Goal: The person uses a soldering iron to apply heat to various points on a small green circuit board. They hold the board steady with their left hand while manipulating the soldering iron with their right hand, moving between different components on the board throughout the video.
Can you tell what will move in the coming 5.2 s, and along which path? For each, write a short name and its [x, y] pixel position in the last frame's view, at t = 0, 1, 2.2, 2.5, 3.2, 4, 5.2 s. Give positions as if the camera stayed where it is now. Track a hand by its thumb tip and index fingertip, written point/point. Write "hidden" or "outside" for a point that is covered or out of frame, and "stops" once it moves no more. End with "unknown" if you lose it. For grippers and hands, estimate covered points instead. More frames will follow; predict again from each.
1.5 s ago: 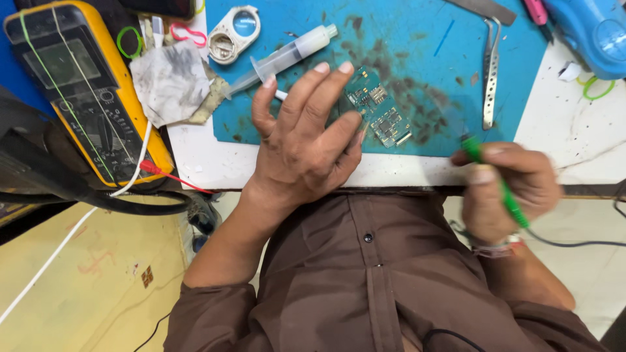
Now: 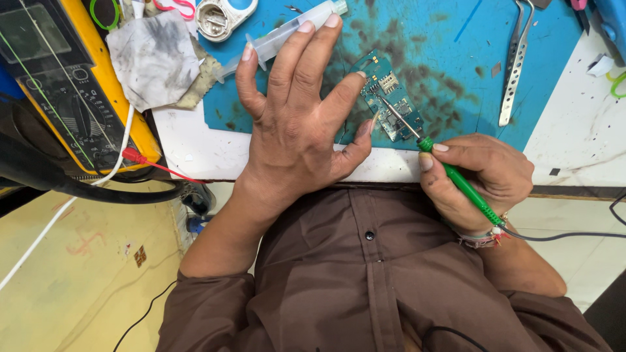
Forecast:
green soldering iron: [440, 161] [440, 160] [442, 163] [440, 161] [441, 160] [440, 163] [453, 165]
right hand: [427, 151]/[443, 148] [427, 150]/[442, 148] [429, 153]/[445, 150] [428, 152]/[443, 150] [427, 151]/[442, 149] [428, 154]/[443, 152] [445, 153]/[461, 150]

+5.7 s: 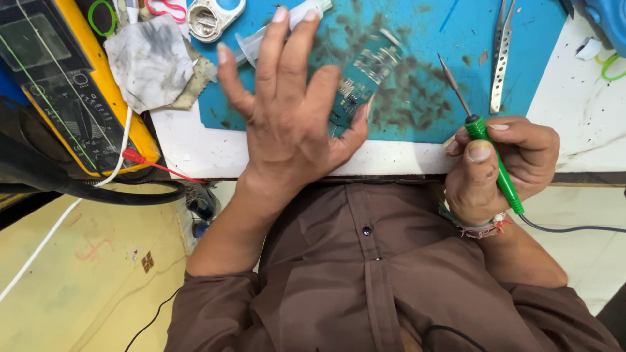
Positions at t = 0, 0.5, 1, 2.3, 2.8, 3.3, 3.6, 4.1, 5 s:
green soldering iron: [482, 139] [483, 136] [469, 143] [452, 143] stops
small green circuit board: [364, 80] [377, 86] [362, 77] stops
left hand: [360, 108]/[340, 77] [365, 142]/[377, 57] [378, 130]/[354, 67] [369, 132]/[362, 104] [370, 130]/[361, 104] unknown
right hand: [483, 147]/[501, 136] [482, 148]/[496, 130] [461, 139]/[481, 129] [434, 133]/[451, 127] stops

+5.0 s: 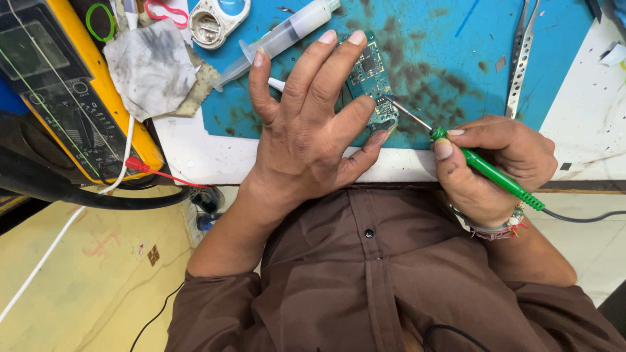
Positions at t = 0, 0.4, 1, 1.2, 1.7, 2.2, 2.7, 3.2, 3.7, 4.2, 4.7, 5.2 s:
green soldering iron: [462, 150] [460, 149] [459, 151] [460, 151] [459, 150] [496, 150] [475, 149] stops
right hand: [440, 139]/[459, 134] [439, 139]/[458, 133] [440, 139]/[458, 134] [441, 140]/[458, 134] [440, 139]/[458, 133] [468, 138]/[491, 125] [448, 128]/[462, 121] stops

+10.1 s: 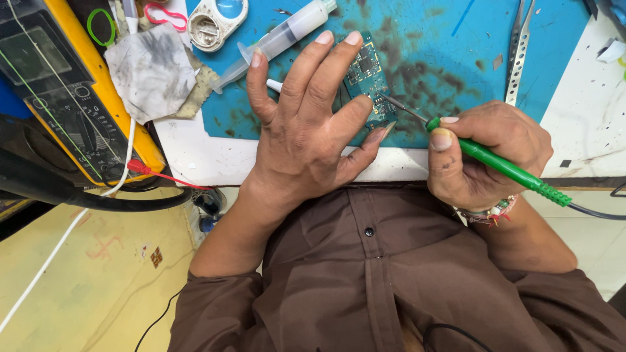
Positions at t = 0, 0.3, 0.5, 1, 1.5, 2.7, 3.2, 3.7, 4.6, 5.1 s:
green soldering iron: [471, 148] [472, 148] [472, 148] [469, 149] [471, 148] [496, 147] [543, 116] [543, 110] [508, 145] [466, 144]
small green circuit board: [367, 81] [367, 81] [368, 81] [368, 80] [368, 81] [372, 82] [391, 78] [412, 90] [392, 84] [389, 82]
left hand: [372, 130]/[362, 111] [373, 130]/[362, 111] [373, 129]/[362, 110] [372, 128]/[362, 110] [373, 130]/[363, 110] [359, 125]/[372, 98] [393, 100]/[354, 71] [406, 151]/[386, 102] [412, 131]/[371, 22] [379, 151]/[363, 98]
right hand: [440, 124]/[455, 122] [440, 123]/[455, 121] [441, 125]/[455, 121] [438, 125]/[455, 119] [440, 125]/[455, 121] [468, 124]/[484, 117] [530, 137]/[564, 110] [542, 134]/[576, 101] [504, 142]/[527, 120] [449, 134]/[471, 127]

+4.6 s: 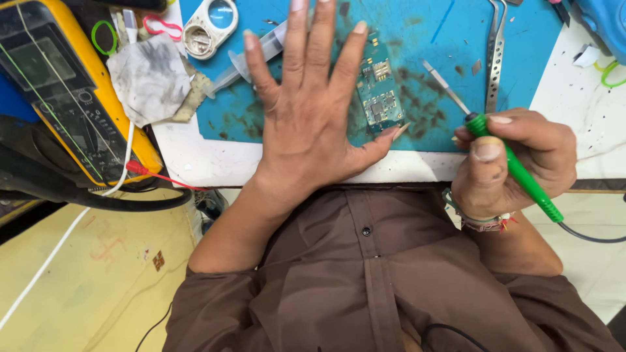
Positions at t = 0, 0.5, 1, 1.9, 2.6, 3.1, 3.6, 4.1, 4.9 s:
green soldering iron: [492, 142] [451, 141] [445, 140] [438, 143] stops
left hand: [399, 130]/[357, 25] [368, 149]/[352, 98] [367, 143]/[353, 95] [362, 145]/[354, 94] unknown
right hand: [487, 139]/[510, 117] [435, 131]/[456, 124] [428, 127]/[446, 122] [421, 127]/[442, 123] stops

